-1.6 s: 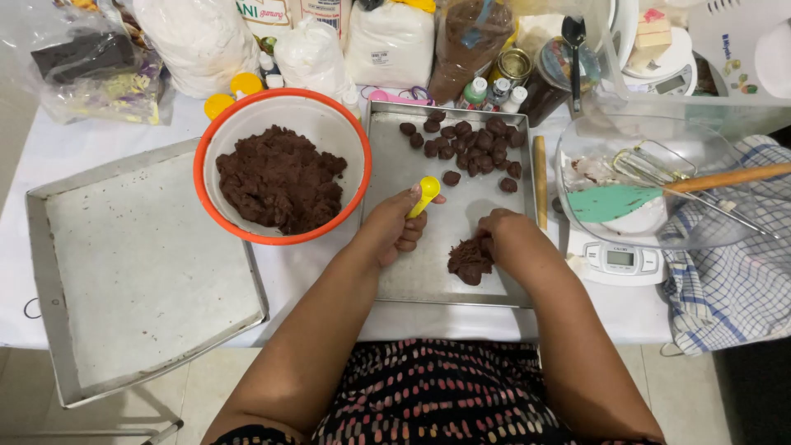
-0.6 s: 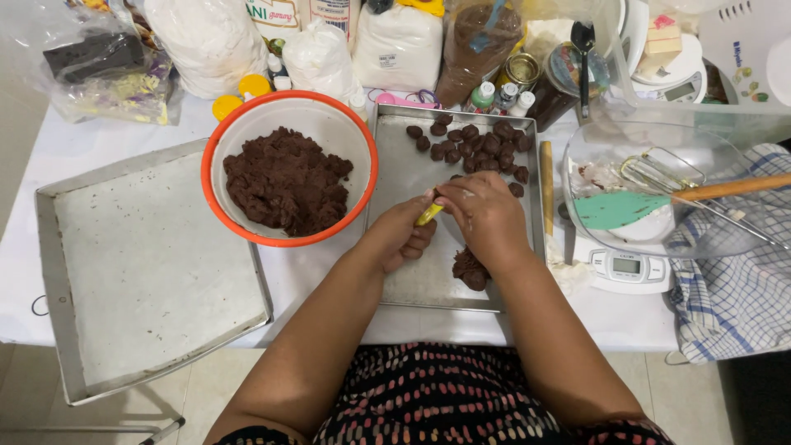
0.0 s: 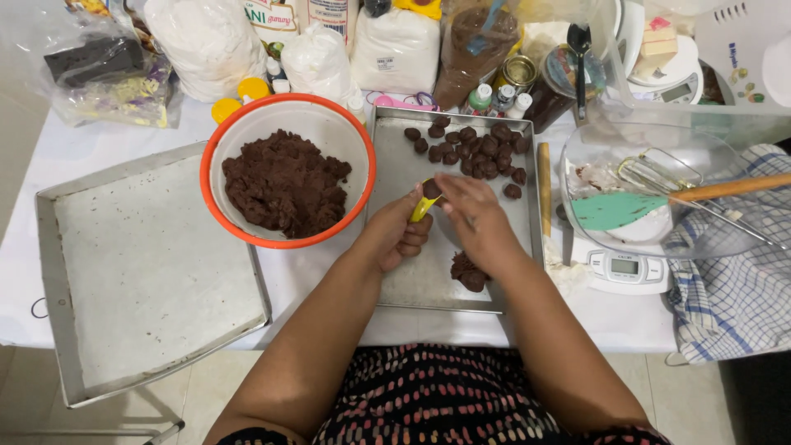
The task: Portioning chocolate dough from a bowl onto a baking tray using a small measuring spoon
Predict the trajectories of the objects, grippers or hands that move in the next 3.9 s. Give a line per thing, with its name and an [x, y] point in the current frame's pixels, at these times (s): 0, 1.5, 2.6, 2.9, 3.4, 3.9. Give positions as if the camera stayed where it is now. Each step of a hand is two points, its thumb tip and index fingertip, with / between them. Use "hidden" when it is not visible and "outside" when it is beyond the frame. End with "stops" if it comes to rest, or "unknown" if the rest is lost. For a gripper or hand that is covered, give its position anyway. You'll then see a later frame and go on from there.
yellow measuring spoon: [424, 205] [425, 212] [433, 220] [430, 200] stops
chocolate dough portion: [431, 189] hidden hidden [484, 192] hidden hidden
left hand: [421, 184]/[430, 203] [428, 196]/[441, 195] [437, 207]/[448, 209] [425, 197]/[441, 203] [423, 193]/[439, 201] [423, 192]/[435, 197]
right hand: [446, 204]/[435, 178] [454, 213]/[428, 184] [448, 209]/[444, 198] [479, 191]/[480, 180] [467, 277]/[464, 253] [471, 225]/[470, 219]

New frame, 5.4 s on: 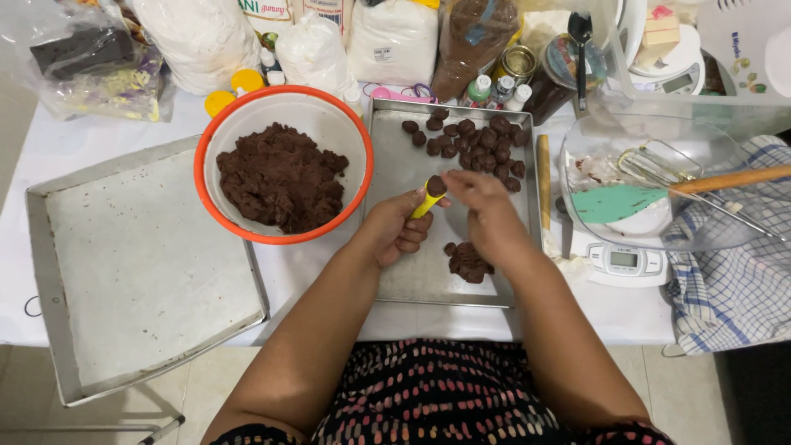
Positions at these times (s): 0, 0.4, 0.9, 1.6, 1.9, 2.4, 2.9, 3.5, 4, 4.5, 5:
chocolate dough portion: [436, 185] [441, 193] [437, 188] [433, 186] [448, 199] [442, 197] [433, 187] [436, 188] [435, 185] [464, 171] [448, 132]
left hand: [425, 187]/[429, 200] [431, 193]/[442, 198] [425, 193]/[437, 197] [422, 188]/[434, 196] [436, 201]/[447, 203] [434, 203]/[447, 200] [424, 191]/[436, 192] [426, 191]/[437, 192] [423, 192]/[435, 193] [415, 188]/[432, 195] [415, 188]/[432, 195]
right hand: [465, 193]/[446, 171] [478, 190]/[449, 168] [464, 220]/[426, 187] [479, 252]/[444, 249] [443, 209]/[446, 178] [444, 198]/[444, 187] [466, 184]/[467, 177] [435, 192]/[435, 175] [432, 183]/[433, 172] [464, 168]/[460, 156] [457, 127]/[449, 121]

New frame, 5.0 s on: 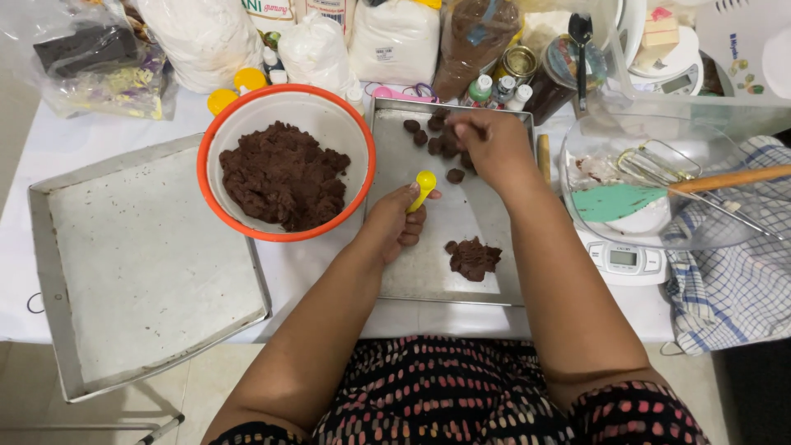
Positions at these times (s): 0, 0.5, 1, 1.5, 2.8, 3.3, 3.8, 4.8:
yellow measuring spoon: [423, 189] [420, 185] [424, 188] [434, 195] [435, 213] stops
chocolate dough portion: hidden hidden hidden [493, 234] [451, 195] [444, 192] stops
left hand: [417, 186]/[434, 194] [416, 181]/[432, 189] [420, 185]/[436, 193] [429, 192]/[443, 200] [442, 192]/[449, 205] [442, 191]/[446, 205] [436, 196]/[446, 206] [431, 192]/[446, 198]
right hand: [459, 126]/[451, 120] [484, 222]/[444, 205] [486, 277]/[473, 247] [487, 235]/[485, 224] [447, 202]/[448, 179] [474, 212]/[464, 216] [459, 232]/[448, 194] [483, 224]/[466, 176]

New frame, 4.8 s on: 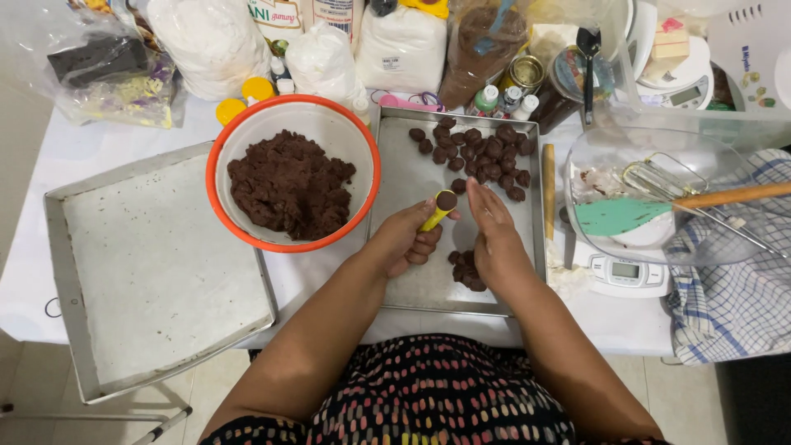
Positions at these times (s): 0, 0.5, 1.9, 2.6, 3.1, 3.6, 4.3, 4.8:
chocolate dough portion: [446, 200] [456, 213] [448, 208] [450, 210] [452, 207] [475, 196] hidden hidden
right hand: [486, 230]/[469, 183] [450, 229]/[453, 190] [461, 210]/[453, 198] [450, 218]/[447, 204] [451, 216]/[448, 208] [470, 196]/[471, 179] [471, 257]/[472, 227] [477, 289]/[466, 252]

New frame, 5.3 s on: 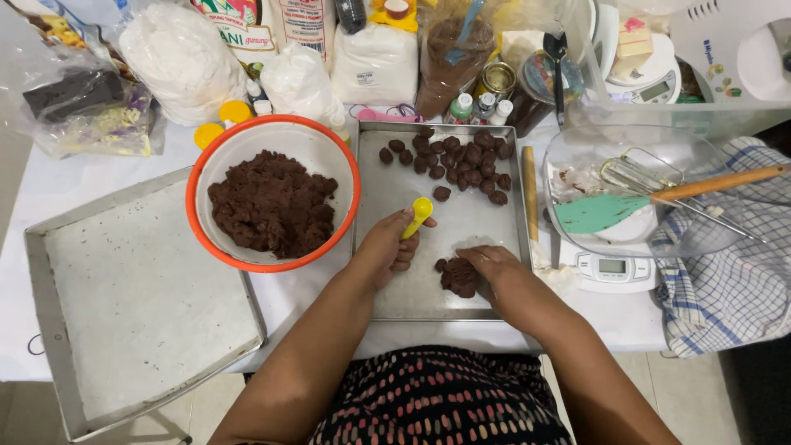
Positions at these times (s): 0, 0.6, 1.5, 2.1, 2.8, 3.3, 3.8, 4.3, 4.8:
yellow measuring spoon: [419, 215] [420, 216] [422, 216] [426, 230] [426, 228] [418, 221] stops
chocolate dough portion: hidden hidden hidden [438, 220] [432, 216] [425, 209] [428, 211] [431, 213] [429, 207]
left hand: [412, 209]/[428, 220] [413, 210]/[428, 222] [414, 210]/[431, 225] [424, 215]/[437, 224] [429, 215]/[440, 223] [414, 203]/[431, 220] stops
right hand: [488, 281]/[457, 251] [465, 280]/[457, 266] [472, 267]/[462, 257] [446, 228]/[440, 201] [435, 217]/[435, 207] [459, 248]/[434, 241] [469, 229]/[445, 195] [473, 236]/[445, 191] [460, 243]/[420, 206]

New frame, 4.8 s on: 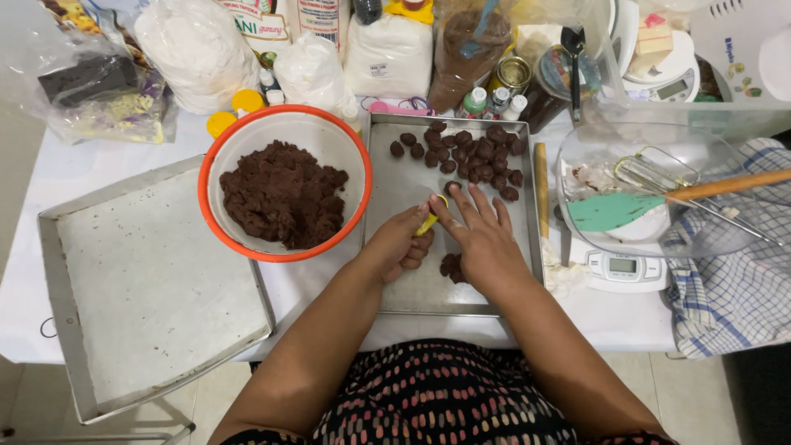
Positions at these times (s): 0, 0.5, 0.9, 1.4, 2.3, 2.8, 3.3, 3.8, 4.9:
yellow measuring spoon: [429, 220] [435, 224] [440, 239] [434, 219] [423, 206] [424, 207] [425, 207] [437, 217] [435, 214]
chocolate dough portion: [440, 201] [444, 210] [455, 223] [442, 208] hidden hidden hidden hidden hidden
chocolate dough portion: hidden hidden hidden hidden hidden hidden hidden [466, 218] [437, 206]
left hand: [428, 203]/[442, 212] [433, 204]/[447, 216] [445, 218]/[457, 231] [432, 208]/[446, 214] [417, 202]/[436, 212] [418, 202]/[436, 213] [418, 202]/[435, 213] [432, 210]/[443, 216] [436, 208]/[443, 210]
right hand: [471, 238]/[431, 201] [471, 215]/[456, 185] [449, 229]/[445, 210] [453, 218]/[443, 203] [467, 275]/[461, 258] [477, 262]/[468, 257] [482, 264]/[469, 257] [460, 235]/[458, 205] [441, 207]/[444, 205]

